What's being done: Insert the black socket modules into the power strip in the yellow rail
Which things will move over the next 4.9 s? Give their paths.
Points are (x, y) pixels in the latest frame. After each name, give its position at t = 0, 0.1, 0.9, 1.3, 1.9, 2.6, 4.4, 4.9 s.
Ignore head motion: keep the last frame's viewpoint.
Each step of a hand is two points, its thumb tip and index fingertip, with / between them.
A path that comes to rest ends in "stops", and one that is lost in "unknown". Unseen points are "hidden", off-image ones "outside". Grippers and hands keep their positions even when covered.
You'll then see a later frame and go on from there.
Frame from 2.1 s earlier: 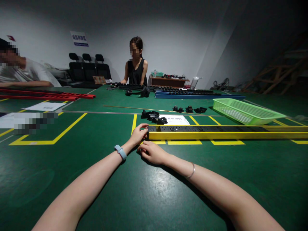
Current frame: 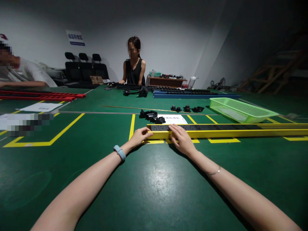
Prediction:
long yellow rail: (223, 132) (223, 132) (227, 133) (227, 133) (226, 132) (226, 132) (229, 132) (229, 133)
right hand: (173, 137)/(169, 128) (189, 136)/(186, 127) (204, 133)/(198, 127) (205, 133)/(199, 128) (206, 133)/(200, 128) (210, 134)/(206, 128) unknown

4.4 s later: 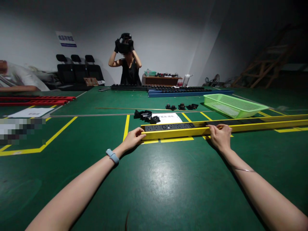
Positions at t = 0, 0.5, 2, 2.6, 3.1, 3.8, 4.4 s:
black socket strip with switch: (167, 126) (167, 126) (167, 126) (170, 126) (171, 126) (176, 126) (181, 125)

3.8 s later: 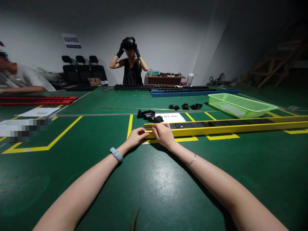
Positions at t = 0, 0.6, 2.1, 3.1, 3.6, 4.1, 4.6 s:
black socket module: hidden hidden (142, 116) (138, 127) (141, 129) stops
left hand: (150, 134)/(148, 135) (149, 134)/(147, 135) (137, 123)/(136, 119) (137, 123)/(138, 124) (138, 124)/(140, 128) stops
right hand: (154, 128)/(154, 127) (161, 125)/(161, 128) (146, 116)/(147, 116) (149, 145)/(146, 144) stops

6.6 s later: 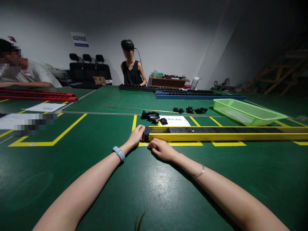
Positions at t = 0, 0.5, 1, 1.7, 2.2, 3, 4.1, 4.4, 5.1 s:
black socket module: (147, 132) (147, 131) (149, 132) (150, 131) (155, 130) (159, 130) (165, 130) stops
left hand: (145, 127)/(146, 131) (146, 126)/(146, 130) (148, 130)/(148, 129) (149, 130)/(148, 131) (150, 131)/(152, 131) stops
right hand: (153, 148)/(149, 148) (154, 144)/(150, 137) (155, 143)/(152, 131) (154, 144)/(150, 132) (155, 144)/(151, 132) (155, 141)/(156, 129) (156, 140)/(160, 134) (156, 140)/(160, 131) (162, 119)/(163, 116)

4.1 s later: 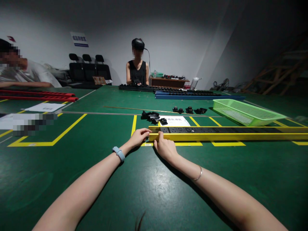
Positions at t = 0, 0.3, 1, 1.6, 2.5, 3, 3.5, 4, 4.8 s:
black socket module: (164, 121) (164, 121) (162, 122) (162, 122) (165, 113) (158, 137) (158, 139) (158, 139) (157, 135)
left hand: (150, 133)/(152, 133) (150, 133)/(152, 133) (149, 133)/(151, 133) (148, 133)/(151, 133) (147, 133)/(151, 134) (156, 148)/(156, 132) (158, 149)/(156, 130) (158, 149)/(156, 134) (156, 145)/(154, 132)
right hand: (156, 140)/(160, 134) (155, 140)/(160, 131) (162, 119)/(162, 116) (163, 122)/(164, 121) (168, 114)/(167, 115) (161, 141)/(159, 138) (160, 142)/(158, 139) stops

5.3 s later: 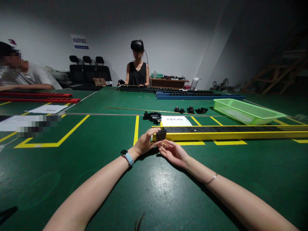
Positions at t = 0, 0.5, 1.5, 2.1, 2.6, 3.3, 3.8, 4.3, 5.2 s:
black socket module: (161, 135) (161, 135) (160, 134) (148, 129) (148, 130) (148, 130) (148, 130) (149, 130) (154, 130)
left hand: (160, 144)/(158, 132) (160, 144)/(160, 135) (159, 141)/(156, 131) (151, 130)/(146, 126) (151, 133)/(146, 126) (151, 132)/(146, 127) (151, 133)/(147, 127) (152, 132)/(149, 127) (152, 132)/(152, 127)

